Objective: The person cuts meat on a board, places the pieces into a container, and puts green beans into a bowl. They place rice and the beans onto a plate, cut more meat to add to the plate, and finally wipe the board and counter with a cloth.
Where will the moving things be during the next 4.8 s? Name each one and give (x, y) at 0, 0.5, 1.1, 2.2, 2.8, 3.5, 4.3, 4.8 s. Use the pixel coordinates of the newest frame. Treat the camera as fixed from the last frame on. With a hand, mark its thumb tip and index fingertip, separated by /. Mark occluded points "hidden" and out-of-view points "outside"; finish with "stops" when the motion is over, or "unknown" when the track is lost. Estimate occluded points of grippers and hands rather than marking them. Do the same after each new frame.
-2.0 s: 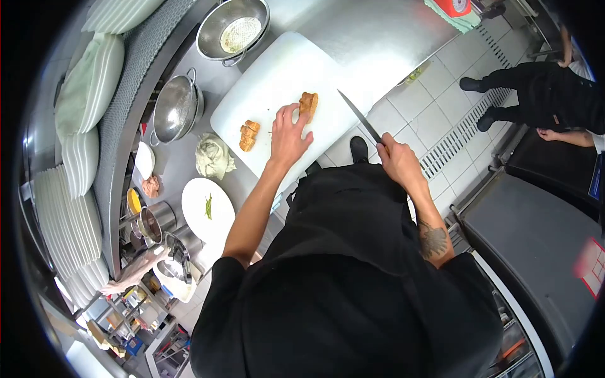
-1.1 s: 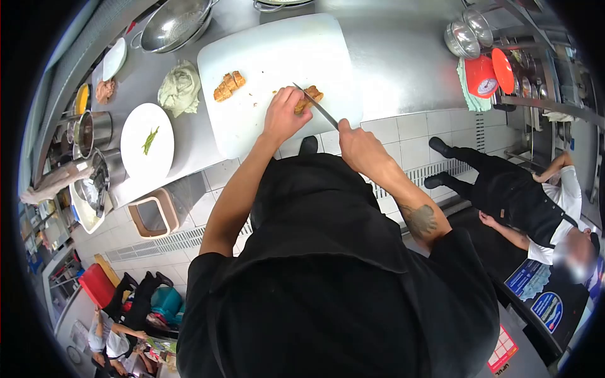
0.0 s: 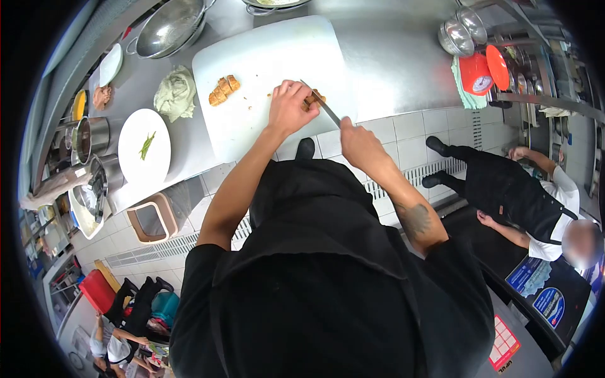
yellow-handled knife: (330, 112) (316, 100) (331, 106) (307, 115) (318, 126) (316, 124) (317, 68) (317, 68)
piece of fried meat: (313, 98) (309, 99) (307, 105) (309, 104) (313, 108) (313, 108) (312, 106) (299, 108)
left hand: (311, 103)/(309, 93) (299, 105)/(293, 94) (271, 106)/(264, 101) (296, 115)/(290, 107) (319, 71)/(314, 61) (304, 55)/(299, 45) (309, 122)/(295, 103) (292, 123)/(282, 101)
right hand: (347, 131)/(348, 128) (336, 122)/(337, 118) (343, 125)/(351, 125) (329, 136)/(329, 131) (333, 144)/(334, 141) (332, 142)/(334, 139) (330, 98)/(317, 87) (310, 109)/(301, 94)

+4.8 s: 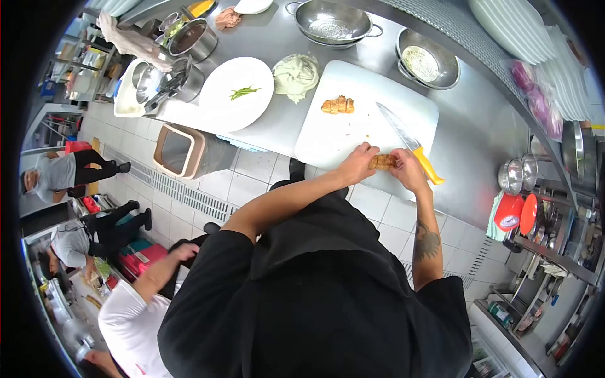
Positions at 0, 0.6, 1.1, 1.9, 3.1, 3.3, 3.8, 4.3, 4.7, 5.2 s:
piece of fried meat: (382, 162) (380, 164) (380, 164) (380, 164) (380, 164) (380, 164) (366, 140) (340, 104) (315, 103) (241, 114)
piece of fried meat: (337, 105) (338, 105) (335, 109) (339, 108) (339, 108) (339, 108) (339, 108) (327, 109) (317, 110) (244, 119)
bunch of green beans: (244, 92) (244, 92) (244, 92) (239, 88) (232, 91) stops
left hand: (373, 169)/(378, 149) (304, 123)/(301, 106) (235, 142)/(231, 138) (208, 115)/(218, 140) (293, 131)/(285, 133) (355, 150)/(355, 137) (358, 145)/(362, 129) (330, 113)/(325, 96) (303, 113)/(298, 98) (235, 126)/(229, 116)
right hand: (392, 169)/(393, 153) (343, 113)/(345, 91) (330, 114)/(330, 98) (269, 94)/(270, 98) (378, 123)/(377, 105) (403, 164)/(404, 145) (378, 145)/(381, 130) (350, 112)/(353, 92) (318, 109)/(319, 88) (243, 112)/(244, 97)

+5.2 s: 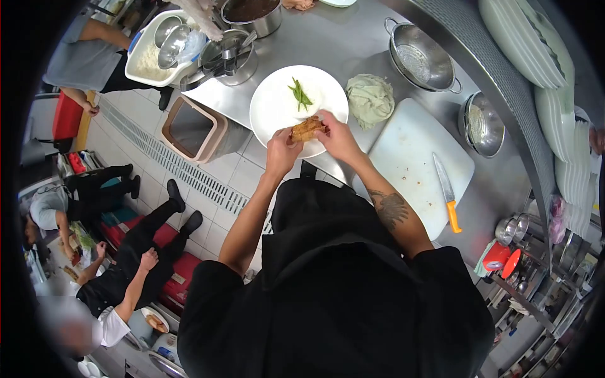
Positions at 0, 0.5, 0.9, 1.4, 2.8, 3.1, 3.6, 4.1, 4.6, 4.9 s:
piece of fried meat: (307, 128) (307, 125) (308, 126) (312, 125) (316, 134) (267, 143) (103, 144) (71, 141) (61, 135) (50, 128)
round white plate: (299, 111) (299, 111) (299, 111) (299, 111) (305, 117) (257, 120) (100, 143) (70, 146) (61, 137) (56, 132)
bunch of green beans: (300, 94) (300, 94) (300, 94) (300, 94) (307, 99) (257, 98) (93, 135) (55, 145) (48, 137) (52, 132)
left hand: (299, 141)/(292, 126) (295, 136)/(289, 123) (294, 138)/(287, 128) (302, 136)/(294, 128) (226, 252)/(228, 252) (188, 239)/(190, 239) (66, 173)/(64, 168) (58, 150)/(57, 144) (52, 137)/(51, 137) (49, 131)/(47, 126)
right hand: (315, 130)/(319, 112) (319, 130)/(326, 113) (330, 125)/(330, 112) (325, 125)/(321, 109) (340, 131)/(337, 130) (292, 141)/(289, 139) (109, 120)/(113, 123) (73, 121)/(77, 124) (64, 119)/(66, 122) (60, 114)/(61, 117)

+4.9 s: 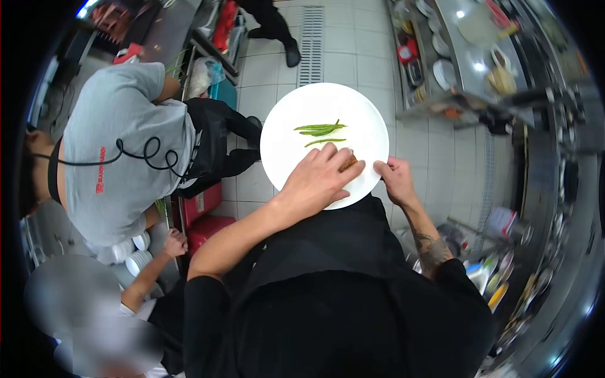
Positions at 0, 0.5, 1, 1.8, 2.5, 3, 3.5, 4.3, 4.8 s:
piece of fried meat: (348, 162) (314, 91) (269, 97) (205, 62) (171, 51) (154, 56) hidden hidden hidden
round white plate: (324, 146) (290, 85) (254, 85) (196, 56) (165, 50) (149, 58) hidden hidden hidden
bunch of green beans: (320, 129) (279, 69) (235, 55) (188, 46) (160, 43) (145, 53) hidden hidden hidden
left hand: (347, 183)/(356, 160) (306, 103)/(326, 89) (244, 74)/(241, 65) (185, 125)/(180, 120) (307, 162)/(308, 163) (310, 156)/(316, 161) (338, 231)/(340, 235) (360, 342)/(363, 342) (412, 374)/(416, 372)
right hand: (375, 162)/(367, 160) (344, 88)/(335, 92) (305, 73)/(299, 79) (231, 45)/(229, 51) (184, 39)/(185, 44) (158, 67)/(162, 71) (229, 151)/(231, 151) (302, 353)/(302, 351) (332, 374)/(332, 373)

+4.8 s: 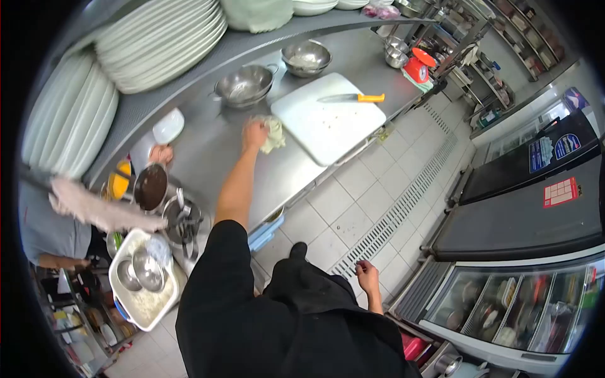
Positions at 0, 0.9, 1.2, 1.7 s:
yellow-handled knife: (352, 98) (352, 98) (353, 96) (356, 83)
crumpled pale green cloth: (269, 133) (268, 142) (252, 139) (271, 123)
left hand: (266, 127)/(261, 121) (280, 151)/(267, 140) (260, 138)/(248, 134) (292, 162)/(286, 159)
right hand: (358, 263)/(357, 261) (352, 105)/(350, 102) (366, 100)/(361, 92) (365, 84)/(358, 79)

